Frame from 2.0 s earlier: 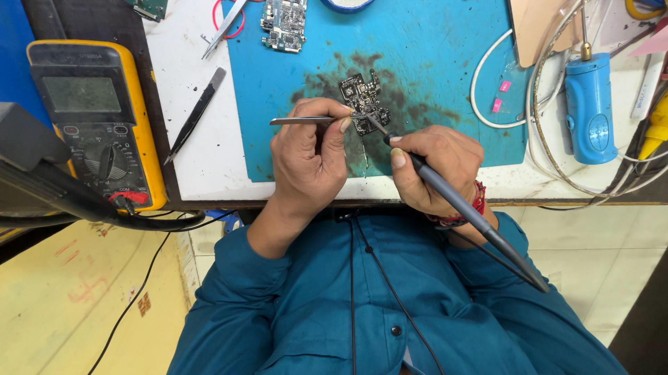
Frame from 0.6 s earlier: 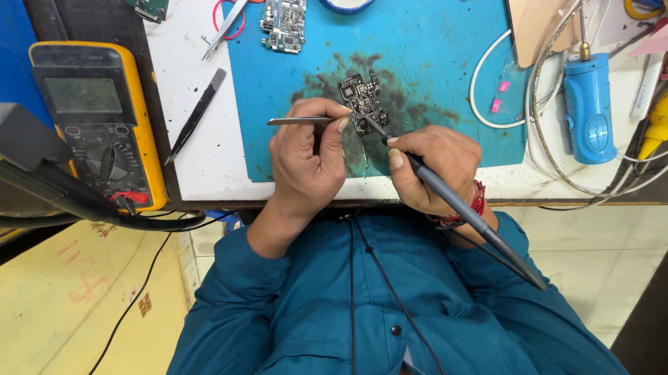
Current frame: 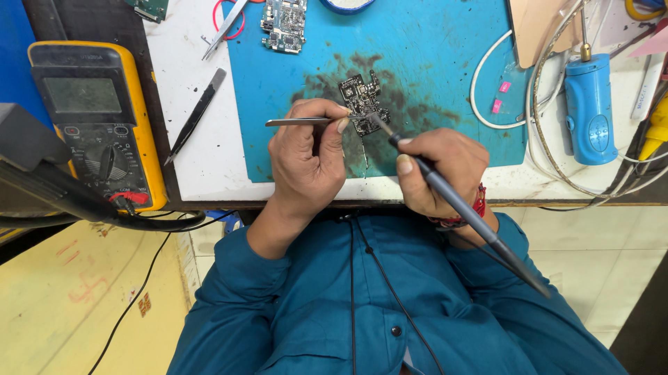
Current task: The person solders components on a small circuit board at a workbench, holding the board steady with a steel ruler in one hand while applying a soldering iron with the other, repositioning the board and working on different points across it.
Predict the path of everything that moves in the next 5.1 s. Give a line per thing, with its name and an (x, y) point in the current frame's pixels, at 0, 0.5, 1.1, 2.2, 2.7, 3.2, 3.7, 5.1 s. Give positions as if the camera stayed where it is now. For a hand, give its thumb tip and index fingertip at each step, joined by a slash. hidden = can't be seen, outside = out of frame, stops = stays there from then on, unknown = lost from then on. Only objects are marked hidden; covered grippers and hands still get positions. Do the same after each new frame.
gray soldering iron: (449, 192) (447, 190) (442, 189) (443, 189) (443, 189) (444, 188) (444, 188) (441, 178)

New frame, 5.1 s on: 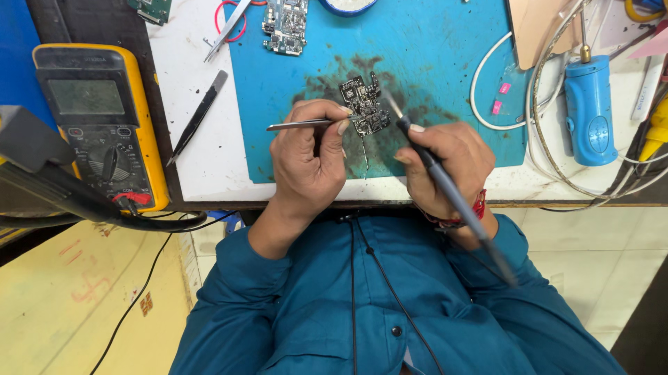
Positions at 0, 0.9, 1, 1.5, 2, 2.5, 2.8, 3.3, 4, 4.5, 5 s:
right hand: (395, 149)/(417, 132) (395, 149)/(406, 144) (395, 148)/(407, 144) (396, 148)/(406, 144) (396, 147)/(406, 144) (399, 147)/(408, 143) stops

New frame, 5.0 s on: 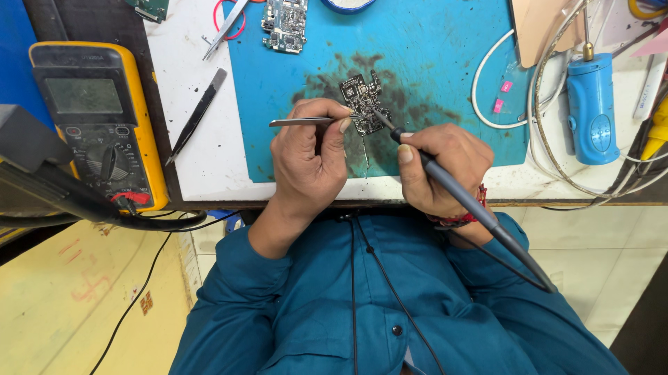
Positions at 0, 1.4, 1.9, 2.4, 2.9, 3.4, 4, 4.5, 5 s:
flat silver steel tweezers: (312, 122) (313, 122) (330, 130) stops
left hand: (346, 115)/(341, 110) (346, 116)/(344, 109) (355, 120)/(353, 112) stops
right hand: (403, 142)/(412, 139) (408, 142)/(416, 141) (404, 144)/(415, 142) (405, 143)/(416, 144) (406, 144)/(416, 144) (406, 143)/(416, 143) (405, 142)/(415, 142) (404, 143)/(414, 143) (417, 144)/(426, 134)

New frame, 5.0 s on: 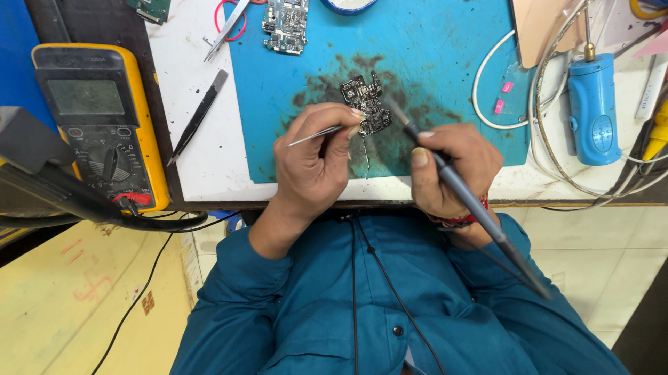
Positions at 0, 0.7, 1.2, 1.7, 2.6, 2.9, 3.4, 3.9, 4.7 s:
right hand: (416, 144)/(426, 135) (404, 144)/(418, 135) stops

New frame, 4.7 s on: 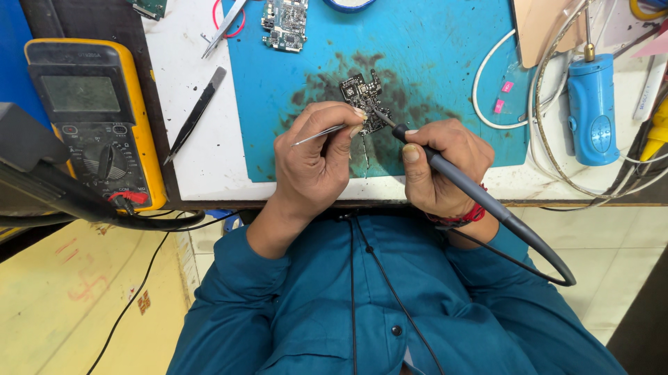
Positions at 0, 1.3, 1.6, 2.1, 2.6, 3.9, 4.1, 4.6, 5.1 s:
gray soldering iron: (464, 182) (399, 135) (448, 154) (466, 188) stops
flat silver steel tweezers: (330, 130) (275, 141) (291, 103) (302, 114) (312, 117) stops
small black circuit board: (364, 103) (353, 108) (353, 111) (358, 117) stops
left hand: (357, 121)/(355, 113) (308, 128)/(299, 114) (334, 101)/(327, 90) (342, 112)/(336, 103) (346, 113)/(341, 107) stops
right hand: (407, 140)/(417, 135) (371, 123)/(389, 85) (416, 122)/(438, 107) (408, 146)/(416, 142) stops

